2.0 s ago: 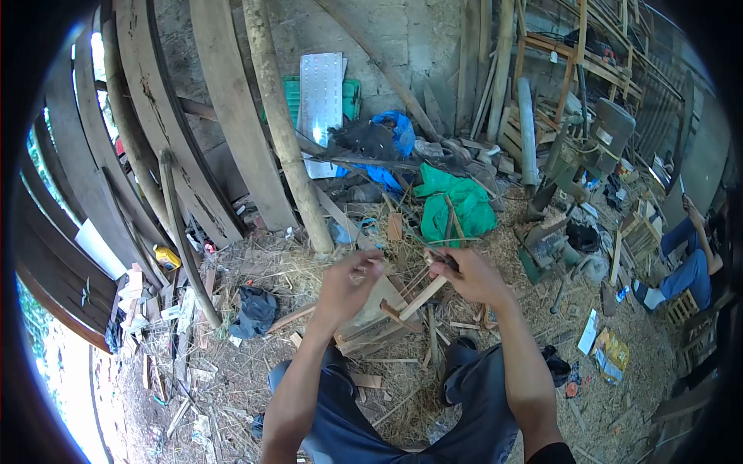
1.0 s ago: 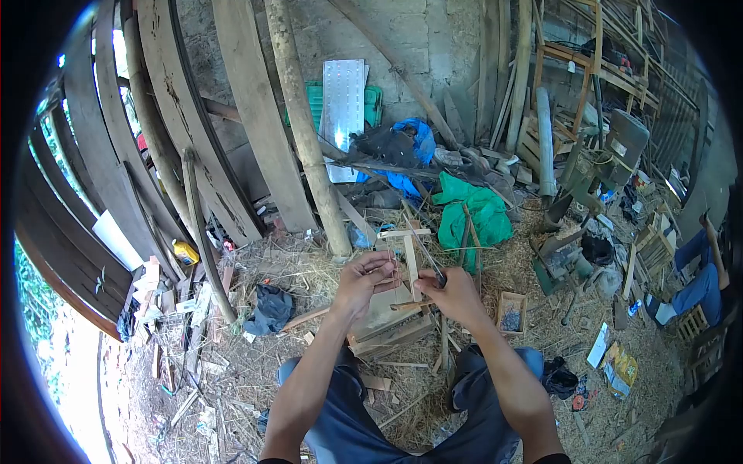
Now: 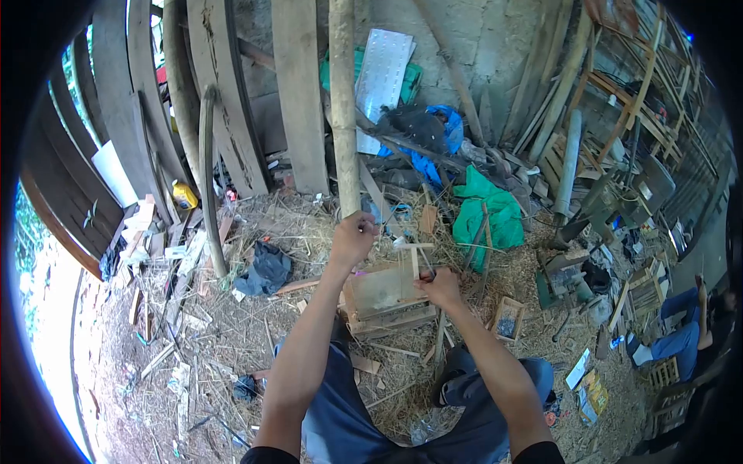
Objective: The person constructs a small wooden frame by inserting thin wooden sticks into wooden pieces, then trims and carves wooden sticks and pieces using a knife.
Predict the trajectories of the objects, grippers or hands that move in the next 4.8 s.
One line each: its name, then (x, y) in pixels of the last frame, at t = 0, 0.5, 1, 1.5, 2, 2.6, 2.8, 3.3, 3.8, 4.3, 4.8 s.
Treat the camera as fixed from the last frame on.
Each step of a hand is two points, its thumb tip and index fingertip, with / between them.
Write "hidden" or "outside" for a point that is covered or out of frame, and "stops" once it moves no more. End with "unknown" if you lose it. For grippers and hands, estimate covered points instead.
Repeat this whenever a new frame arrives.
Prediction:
small wooden frame with thin sticks: (414, 263) (392, 283) (389, 280) (395, 285) (395, 285) (395, 285) (395, 285) (395, 285) (393, 289) (406, 280) hidden
knife with black handle: (427, 264) (419, 271) (415, 280) (434, 284) (465, 312) (451, 329) (461, 312) (449, 302) (436, 291) (422, 278) (392, 256)
flat wooden strip: hidden hidden hidden hidden hidden hidden (436, 345) (384, 273) (364, 270) (376, 274) (379, 280)
left hand: (370, 226)/(372, 218) (361, 248)/(363, 245) (380, 267)/(383, 266) (375, 274)/(378, 272) (412, 313)/(416, 308) (416, 353)/(423, 348) (432, 340)/(435, 336) (386, 253)/(381, 248) (364, 255)/(361, 248) (373, 262)/(373, 254) (380, 268)/(379, 261)
right hand: (416, 284)/(424, 280) (412, 279)/(419, 283) (400, 294)/(403, 300) (429, 294)/(436, 296) (456, 325)/(456, 328) (445, 337)/(440, 342) (454, 322)/(453, 324) (416, 307)/(419, 299) (404, 306)/(410, 299) (413, 295)/(420, 292) (396, 275)/(395, 263)

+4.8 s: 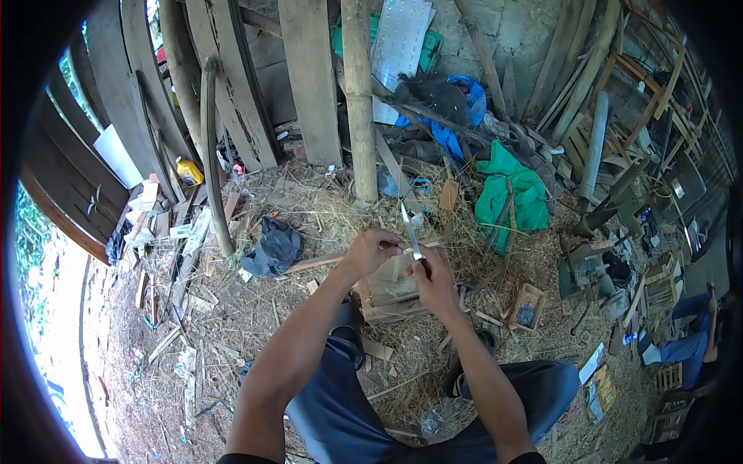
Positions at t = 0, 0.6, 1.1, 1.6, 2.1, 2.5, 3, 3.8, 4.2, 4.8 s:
knife with black handle: (413, 240) (409, 242) (418, 236) (479, 191) (464, 254) (470, 247) (533, 222) (549, 213) (456, 258) (514, 210)
flat wooden strip: (397, 267) (396, 272) (404, 276) (466, 206) (506, 219) (510, 216) (499, 228) (483, 236) (501, 223) (457, 205)
left hand: (399, 253)/(398, 245) (405, 255)/(402, 245) (407, 234)/(402, 221) (454, 245)/(456, 251) (478, 259)/(483, 263) (482, 259)/(488, 272) (480, 258)/(496, 253) (461, 270)/(472, 269) (477, 265)/(482, 266) (466, 247)/(468, 249)
right hand: (417, 263)/(416, 248) (409, 264)/(409, 247) (413, 259)/(417, 255) (466, 220)/(468, 222) (494, 261)/(497, 257) (503, 244)/(503, 244) (512, 238)/(511, 241) (560, 236)/(563, 239) (493, 257)/(494, 254) (507, 238)/(506, 247)

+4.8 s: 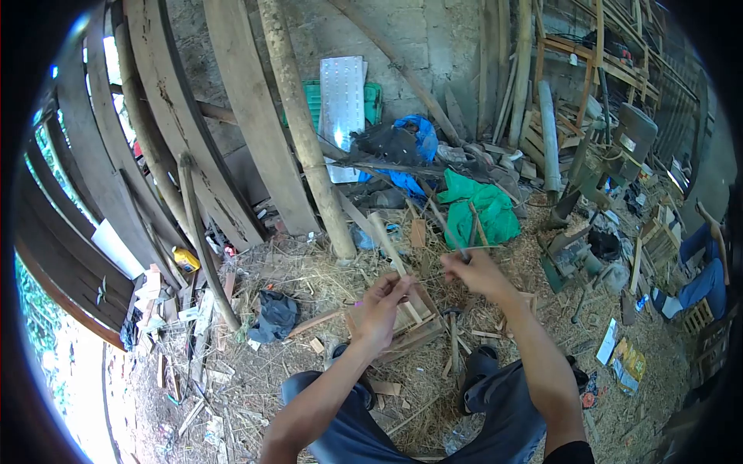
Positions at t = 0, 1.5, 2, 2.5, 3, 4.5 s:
knife with black handle: (449, 234) (491, 221) (411, 284) (479, 213) (422, 278) (377, 293)
flat wooden strip: (389, 247) (426, 282) (431, 257) (438, 265) (397, 286) (382, 303)
left hand: (405, 279)/(410, 279) (427, 314)/(431, 296) (420, 295)/(430, 300) (418, 289)/(431, 298) (396, 292)/(394, 286) (378, 305)/(377, 303)
right hand: (446, 260)/(453, 268) (506, 240)/(510, 244) (444, 273)/(448, 275) (463, 236)/(457, 249) (403, 286)/(407, 282) (389, 316)/(395, 314)

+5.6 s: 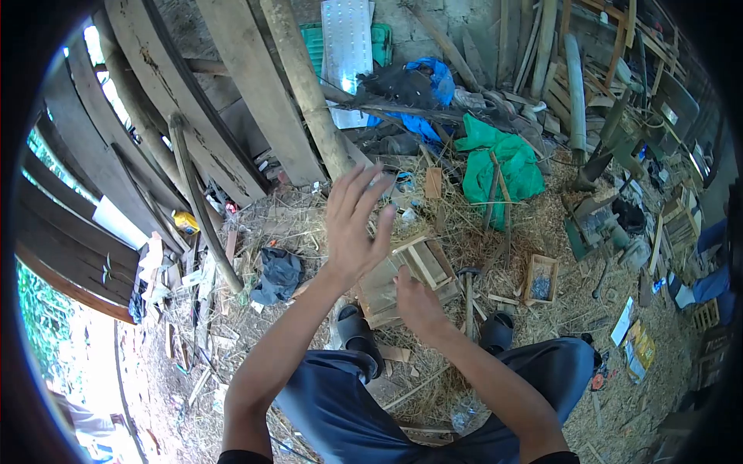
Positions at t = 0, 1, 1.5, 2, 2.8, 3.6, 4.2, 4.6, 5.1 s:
knife with black handle: hidden hidden hidden hidden (416, 307) (409, 266) (442, 183) (500, 164) (534, 164)
flat wooden strip: hidden hidden hidden (398, 276) (371, 272) (380, 281) (377, 267) stops
thin wooden stick: hidden hidden hidden hidden hidden hidden (413, 174) (443, 194) (483, 222)
left hand: (390, 205)/(387, 180) (429, 234)/(426, 196) (405, 223)/(399, 198) (402, 268)/(399, 262) (352, 242)/(352, 238) (367, 253)/(363, 248) (428, 207)/(431, 208) (435, 230)/(440, 227) (462, 265)/(461, 254)
right hand: (398, 283)/(403, 281) (396, 290)/(400, 281) (408, 281)/(412, 277) (409, 287)/(412, 283) (413, 315)/(421, 308) (409, 278)/(415, 278) (442, 236)/(444, 234) (488, 214)/(485, 216) (501, 213)/(490, 209)

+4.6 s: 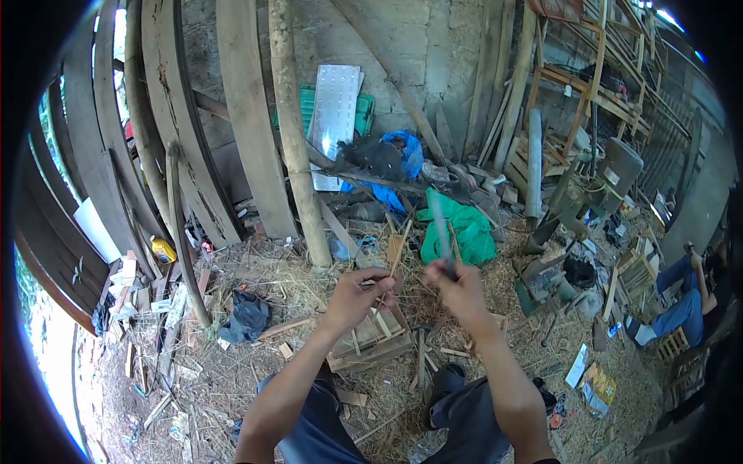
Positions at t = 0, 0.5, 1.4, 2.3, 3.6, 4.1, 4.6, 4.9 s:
knife with black handle: (442, 234) (464, 234) (400, 296) (404, 295) (430, 272) (477, 248) (511, 242) (514, 245)
thin wooden stick: (398, 255) (425, 275) (429, 261) (436, 260) (420, 274) (420, 273) (440, 279) (444, 281)
left hand: (391, 280)/(394, 279) (409, 304)/(409, 298) (403, 301)/(411, 299) (409, 303)/(417, 298) (398, 303)/(406, 291) (391, 305)/(401, 291) (407, 312)/(423, 303) (418, 318)/(433, 309)
right hand: (431, 270)/(429, 272) (438, 268)/(431, 266) (422, 301)/(431, 298) (429, 289)/(433, 290) (449, 278)/(452, 277) (493, 265)/(496, 270) (460, 263)/(450, 263) (460, 265)/(450, 268)

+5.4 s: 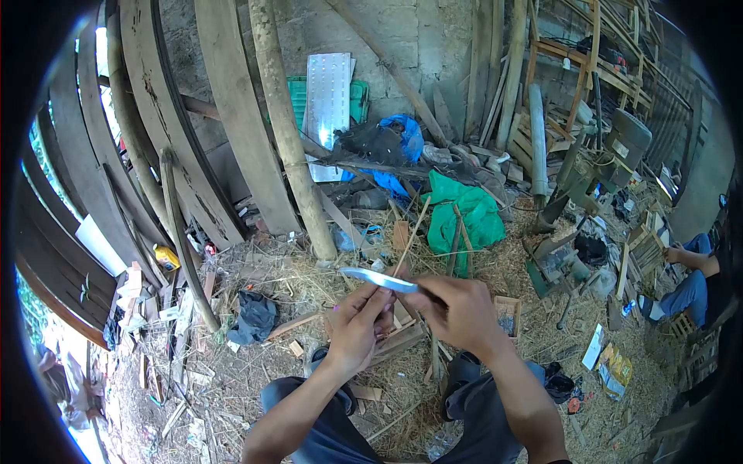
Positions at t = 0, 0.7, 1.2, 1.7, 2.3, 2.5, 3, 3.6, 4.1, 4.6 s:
knife with black handle: (389, 282) (493, 213) (400, 289) (414, 277) (496, 212) (490, 215) (480, 238) (411, 289) (419, 292) (415, 295)
thin wooden stick: (412, 237) (419, 257) (428, 250) (423, 252) (434, 269) (438, 269) (430, 282) (429, 272) stops
left hand: (386, 289)/(397, 268) (392, 301)/(405, 281) (396, 300)/(409, 279) (395, 296)/(410, 281) (401, 307)/(414, 284) (406, 305)/(420, 284) (414, 307)/(425, 290) (410, 304)/(422, 280) (410, 305)/(426, 283) (417, 305)/(426, 285)
right hand: (417, 296)/(419, 285) (500, 229)/(500, 233) (424, 294)/(426, 281) (443, 278)/(442, 270) (496, 237)/(489, 242) (470, 248)/(464, 251) (464, 250)/(469, 254) (445, 269)/(448, 277) (439, 286)/(445, 289) (438, 293)/(439, 288)

